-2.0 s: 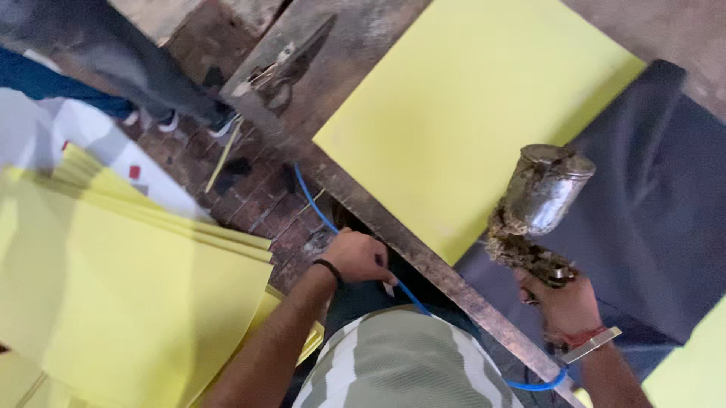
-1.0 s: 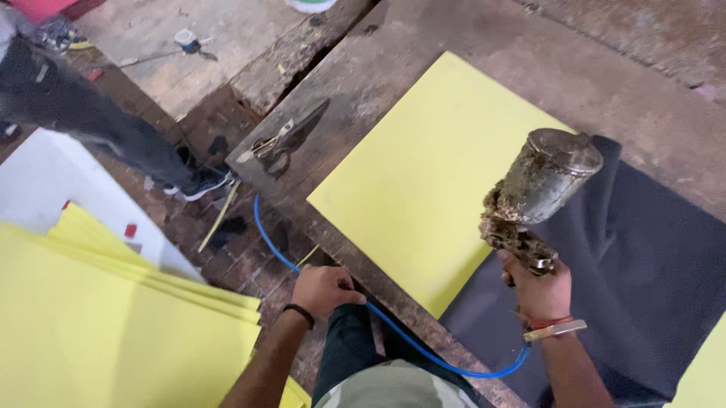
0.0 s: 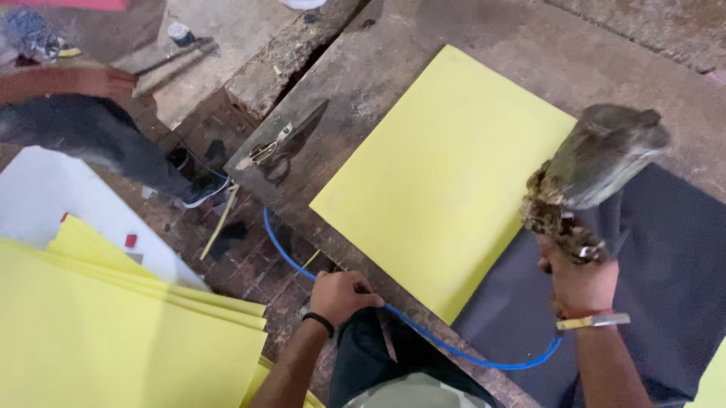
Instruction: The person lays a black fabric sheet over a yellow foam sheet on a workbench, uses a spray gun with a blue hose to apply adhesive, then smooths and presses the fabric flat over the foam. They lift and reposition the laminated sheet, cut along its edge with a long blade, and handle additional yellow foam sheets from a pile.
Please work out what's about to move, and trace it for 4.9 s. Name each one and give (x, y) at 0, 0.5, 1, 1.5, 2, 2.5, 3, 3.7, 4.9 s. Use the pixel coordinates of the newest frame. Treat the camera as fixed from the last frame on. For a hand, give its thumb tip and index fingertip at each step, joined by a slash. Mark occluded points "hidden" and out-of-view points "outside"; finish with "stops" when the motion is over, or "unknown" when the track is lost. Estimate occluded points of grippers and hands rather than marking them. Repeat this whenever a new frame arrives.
metal spray gun: (579, 181) (589, 182) (476, 162) (361, 110) (316, 69) (308, 75) (298, 60) stops
blue air hose: (388, 308) (382, 298) (341, 297) (143, 222) (158, 170) (176, 180) (194, 181) stops
black fabric sheet: (635, 289) (635, 289) (635, 289) (635, 289) (635, 289) (635, 289) (611, 325) (599, 287) (522, 252)
left hand: (381, 305)/(365, 298) (379, 296)/(365, 289) (331, 293)/(320, 285) (330, 196)/(335, 164) (298, 120)/(301, 113) (309, 131)/(304, 114) (404, 218)/(410, 212) (595, 345)/(594, 335) (318, 193)/(311, 186)
right hand: (543, 237)/(548, 239) (555, 246)/(560, 249) (458, 223)/(466, 212) (329, 172)/(356, 145) (349, 186)/(357, 179) (415, 244)/(425, 242) (565, 386)/(618, 405) (599, 354)/(597, 330) (619, 141)/(622, 133)

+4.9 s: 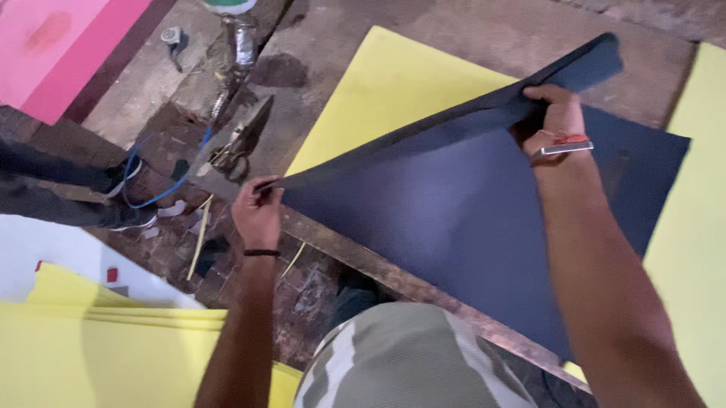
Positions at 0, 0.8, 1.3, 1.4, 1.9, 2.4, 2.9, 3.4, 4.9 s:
black fabric sheet: (476, 204) (481, 228) (463, 216) (464, 218) (475, 202) stops
left hand: (280, 185)/(273, 180) (301, 218)/(293, 220) (355, 230)/(358, 215) (376, 237)/(382, 214) (397, 197)/(402, 168) (414, 133)/(428, 99) (408, 85)/(407, 61) (399, 85)/(397, 60) (335, 207)/(329, 177)
right hand: (528, 87)/(532, 81) (543, 129)/(544, 122) (451, 86)/(444, 80) (441, 92)/(433, 83) (368, 143)/(375, 107) (362, 111)/(384, 93) (419, 135)/(442, 112) (482, 147)/(509, 126) (425, 278)/(444, 258)

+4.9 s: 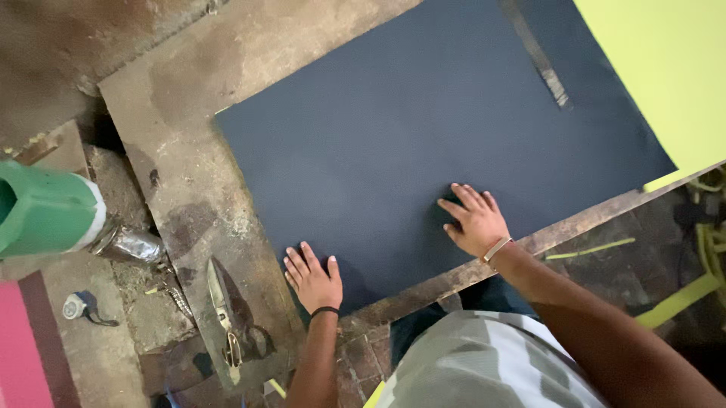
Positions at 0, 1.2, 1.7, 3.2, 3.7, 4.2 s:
black fabric sheet: (437, 147) (437, 147) (403, 137) (311, 161) stops
long metal blade: (535, 54) (657, 4) (637, 26) (637, 26) hidden hidden
left hand: (331, 256)/(300, 241) (455, 228)/(441, 194) (451, 229)/(437, 201) (259, 280)/(254, 275) (172, 270)/(147, 282) (179, 238)/(127, 232)
right hand: (450, 225)/(445, 196) (622, 72)/(636, 70) (569, 104)/(584, 97) (349, 201)/(347, 197) (278, 227)/(280, 223) (275, 247)/(278, 242)

